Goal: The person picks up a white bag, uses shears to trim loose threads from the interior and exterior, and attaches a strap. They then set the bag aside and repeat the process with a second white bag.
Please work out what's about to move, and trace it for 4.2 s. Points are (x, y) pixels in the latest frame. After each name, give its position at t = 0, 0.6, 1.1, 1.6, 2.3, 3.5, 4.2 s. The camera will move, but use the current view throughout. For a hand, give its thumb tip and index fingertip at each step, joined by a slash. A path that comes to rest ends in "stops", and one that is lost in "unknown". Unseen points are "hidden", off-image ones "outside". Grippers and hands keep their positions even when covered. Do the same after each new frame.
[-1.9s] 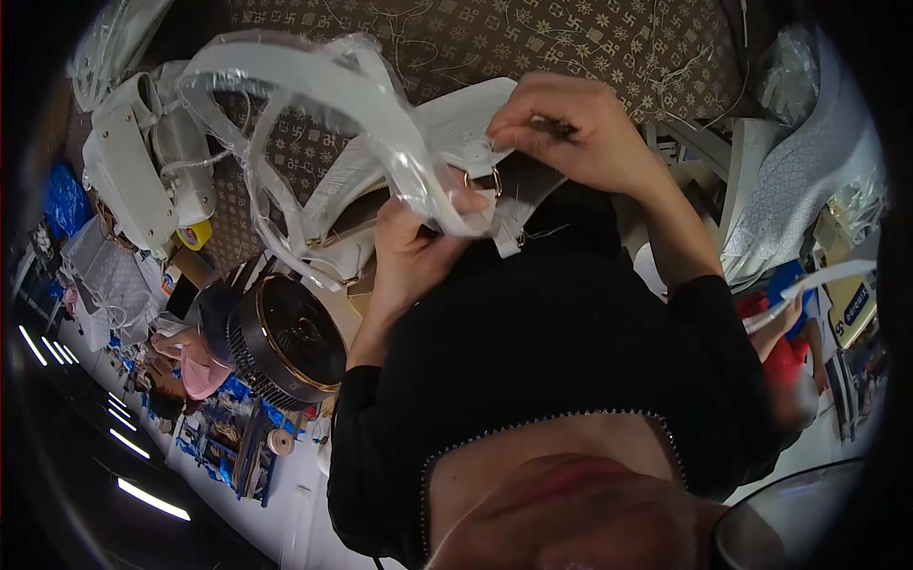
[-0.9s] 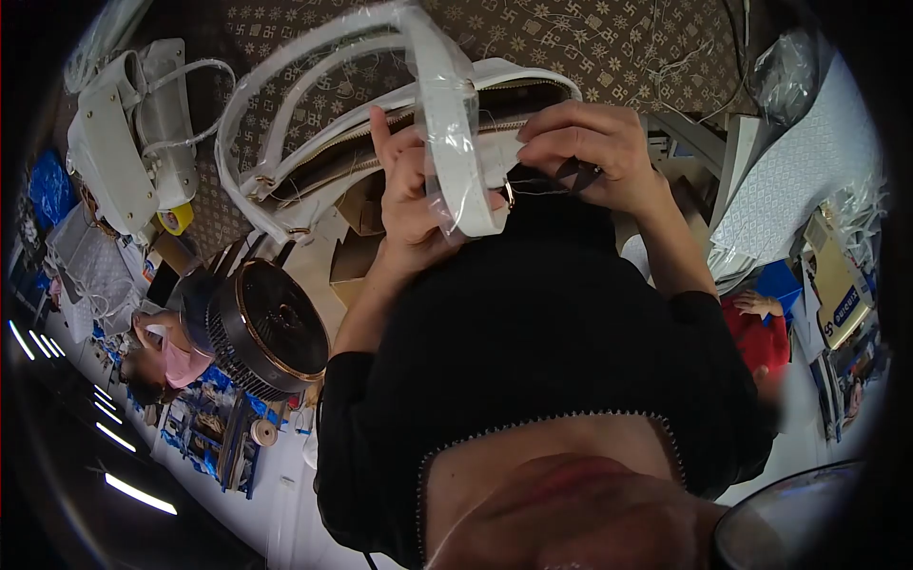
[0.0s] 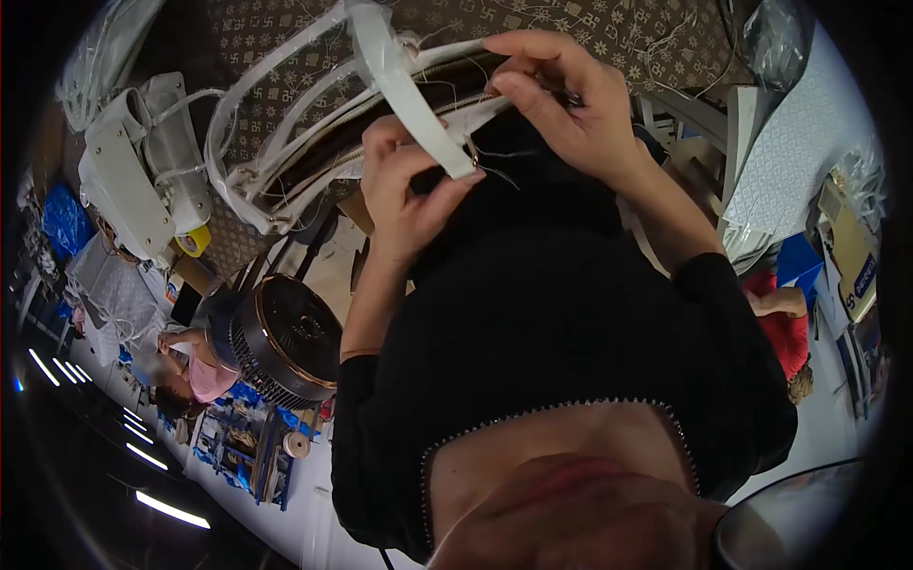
white handbag: (392, 114) (381, 95) (374, 98) (374, 96) (397, 87) (377, 68) (376, 72)
black thread shears: (568, 97) (540, 49) (534, 54) (532, 58) (533, 53) outside outside
left hand: (466, 162)/(447, 144) (395, 39)/(405, 41) (389, 39)/(405, 45) (394, 40)/(411, 43) (253, 176)/(242, 151) (260, 156)/(262, 144) (208, 213)/(214, 189)
right hand: (504, 83)/(491, 49) (492, 47)/(480, 37) (479, 64)/(475, 44) (478, 65)/(474, 46) (478, 59)/(471, 41) outside outside

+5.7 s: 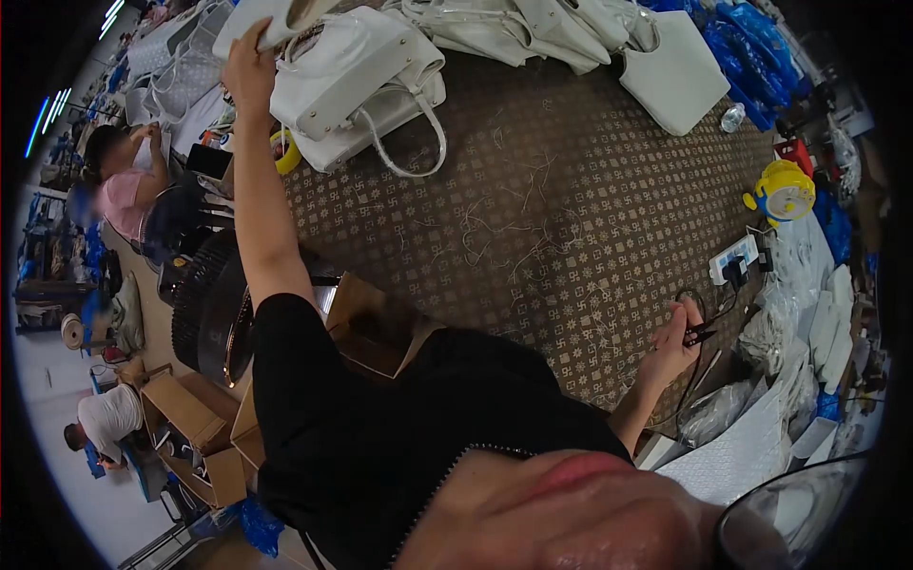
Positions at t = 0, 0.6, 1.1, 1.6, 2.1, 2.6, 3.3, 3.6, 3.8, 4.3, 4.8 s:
white handbag: (271, 21) (319, 51) (309, 57) stops
white handbag: (673, 74) (673, 74) (673, 74) (684, 93) (626, 244) (571, 305) (572, 313) (580, 318) (598, 329) (616, 334) (609, 329)
black thread shears: (699, 335) (682, 297) (673, 284) (669, 283) (705, 336) (665, 337) (663, 349) (656, 371) (672, 399) (597, 288) (600, 286)
left hand: (267, 46)/(266, 20) (342, 76)/(345, 49) (621, 92)/(607, 86) (648, 90)/(645, 88) (564, 188)/(570, 186) (518, 243)/(533, 237) (509, 256)/(523, 250) (529, 271)/(542, 258) (536, 298)/(542, 285) (545, 299)/(554, 286) (549, 300)/(554, 286)
right hand: (683, 310)/(687, 298) (669, 280)/(670, 270) (666, 266)/(660, 261) (663, 266)/(657, 261) (701, 316)/(700, 307) (649, 321)/(650, 315) (644, 333)/(648, 325) (635, 352)/(641, 343) (652, 365)/(658, 357) (578, 292)/(569, 291) (575, 290)/(569, 291)

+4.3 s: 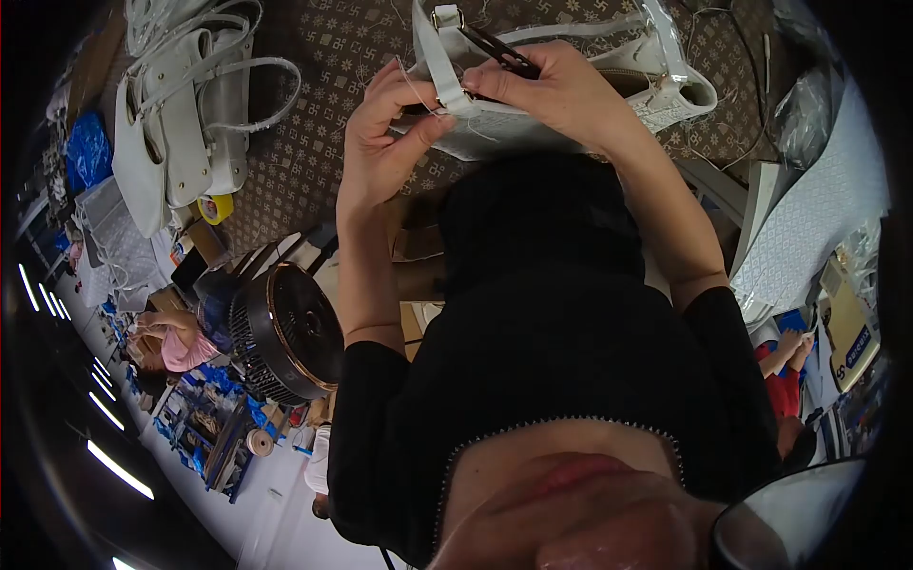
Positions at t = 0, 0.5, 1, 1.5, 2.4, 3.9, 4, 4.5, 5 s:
white handbag: (564, 107) (548, 106) (514, 108) (518, 98) (515, 102) (485, 149) (486, 151) (498, 146) (493, 166)
black thread shears: (502, 51) (508, 43) (719, 80) (662, 53) (636, 63) hidden (720, 180) (731, 207) (725, 224)
left hand: (450, 122)/(441, 100) (454, 120)/(441, 101) (404, 109)/(393, 91) (385, 92)/(364, 68) (563, 95)/(557, 89) (571, 166)/(579, 137) (569, 177)/(579, 148) (575, 180)/(577, 174) (578, 204)/(575, 196)
right hand: (471, 84)/(473, 84) (474, 79)/(477, 81) (661, 43)/(648, 15) (625, 53)/(614, 34) (599, 62)/(589, 45) (668, 206)/(668, 188) (676, 212)/(677, 209) (698, 233)/(689, 249) (705, 249)/(688, 263)

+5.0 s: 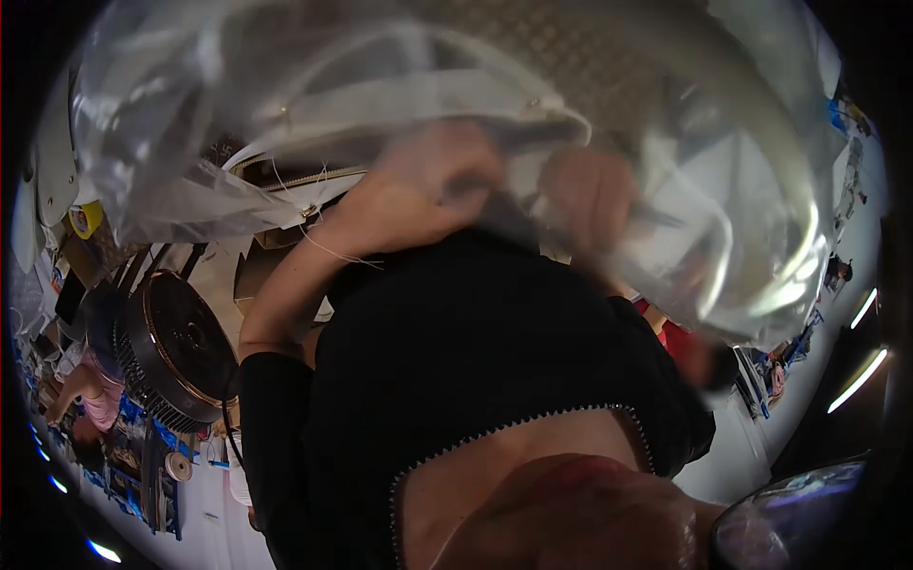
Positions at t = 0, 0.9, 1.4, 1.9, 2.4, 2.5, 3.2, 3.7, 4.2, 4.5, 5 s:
white handbag: (392, 150) (413, 122) (391, 80) (396, 70) (409, 75) (420, 72) (434, 34) (381, 10) outside (385, 32) (388, 28)
black thread shears: (653, 215) (649, 110) (641, 63) (633, 51) (623, 56) (625, 57) (650, 56) (698, 95) (606, 91) (623, 93) (547, 101)
left hand: (491, 191)/(487, 183) (489, 144)/(501, 119) (487, 75)/(478, 36) (510, 77)/(497, 18) (507, 61)/outside (509, 60)/outside (519, 103)/(552, 88) (483, 60)/(516, 41) outside (491, 65)/(518, 53) (485, 89)/(506, 104)
right hand: (632, 240)/(609, 251) (628, 217)/(621, 228) (621, 54)/(612, 20) (610, 48)/(600, 16) (604, 50)/(595, 19) (602, 53)/(593, 21) (628, 53)/(598, 29) (674, 93)/(608, 29) (573, 86)/(546, 83) (617, 100)/(592, 87) (558, 116)/(546, 142)

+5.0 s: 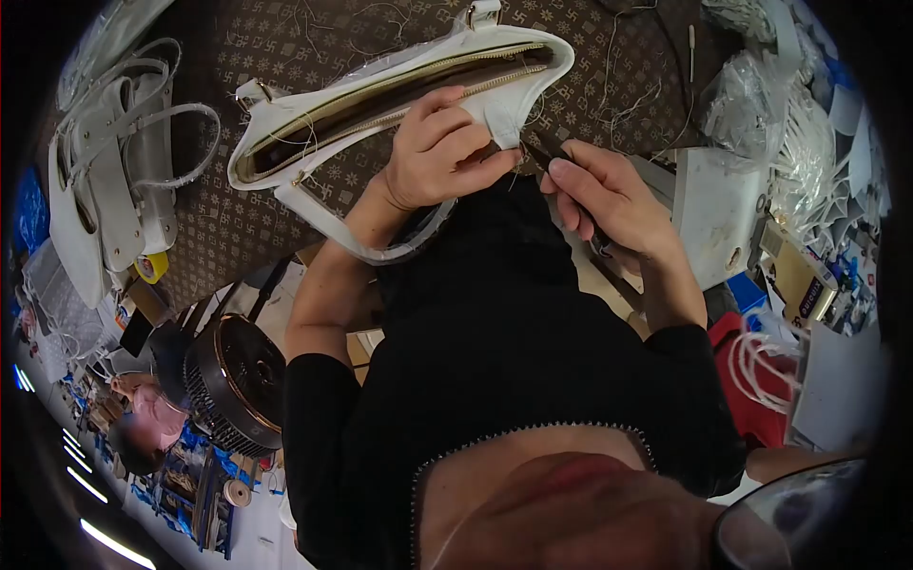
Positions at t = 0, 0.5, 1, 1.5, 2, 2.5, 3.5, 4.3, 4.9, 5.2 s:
black thread shears: (546, 151) (539, 150) (539, 150) (532, 148) (559, 137) (553, 97) (558, 133) (579, 126) (576, 136) (555, 121)
left hand: (494, 147)/(511, 160) (497, 162)/(505, 167) (497, 162)/(509, 170) (498, 163)/(508, 169) (499, 166)/(512, 172) (496, 164)/(513, 170) (494, 165)/(512, 172) (501, 155)/(515, 160) (479, 120)/(510, 113) (474, 100)/(499, 76)
right hand: (557, 164)/(552, 188) (546, 158)/(550, 187) (546, 159)/(553, 188) (547, 132)/(540, 175) (559, 122)/(556, 169) (519, 117)/(531, 124) (529, 153)/(533, 151) (549, 130)/(535, 124) (527, 157)/(511, 139) (510, 133)/(502, 109)

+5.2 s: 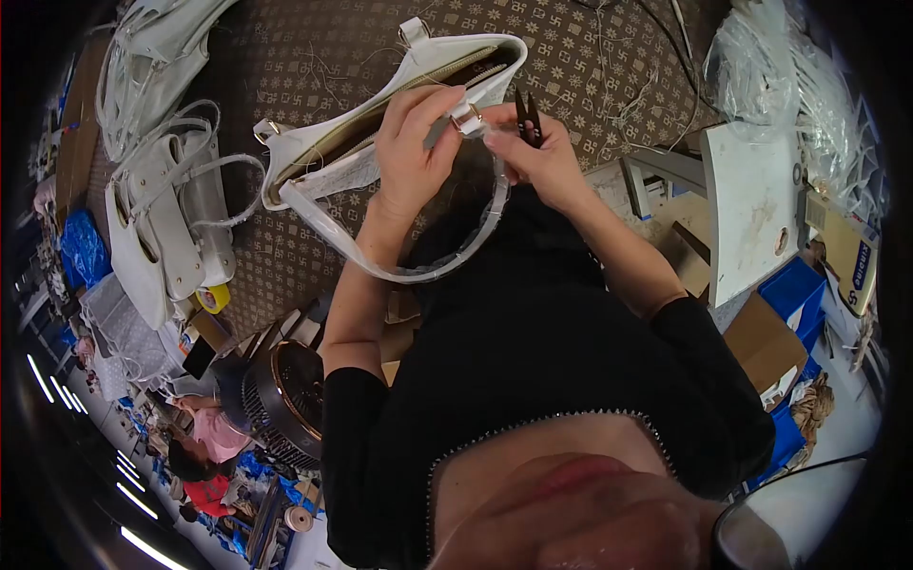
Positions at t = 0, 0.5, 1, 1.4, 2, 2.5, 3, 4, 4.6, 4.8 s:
white handbag: (388, 125) (394, 111) (391, 113) (390, 115) (375, 114) (375, 110) (393, 115) (405, 127) (415, 117) (410, 121)
black thread shears: (528, 120) (577, 40) (488, 80) (507, 94) (511, 74) (502, 94) (547, 69) (484, 78) (506, 105) (500, 117)
left hand: (451, 118)/(457, 92) (399, 44)/(420, 40) (380, 29)/(412, 41) (389, 30)/(419, 45) (389, 32)/(411, 39) (394, 28)/(415, 37) (399, 72)/(436, 80) (412, 94)/(447, 102) (406, 62)/(436, 69) (408, 62)/(446, 61)
right hand: (487, 140)/(480, 121) (529, 45)/(502, 40) (452, 97)/(463, 91) (460, 94)/(463, 92) (465, 84)/(470, 83) (462, 102)/(465, 101) (513, 70)/(492, 78) (470, 95)/(470, 97) (496, 137)/(493, 92) (496, 129)/(496, 101)

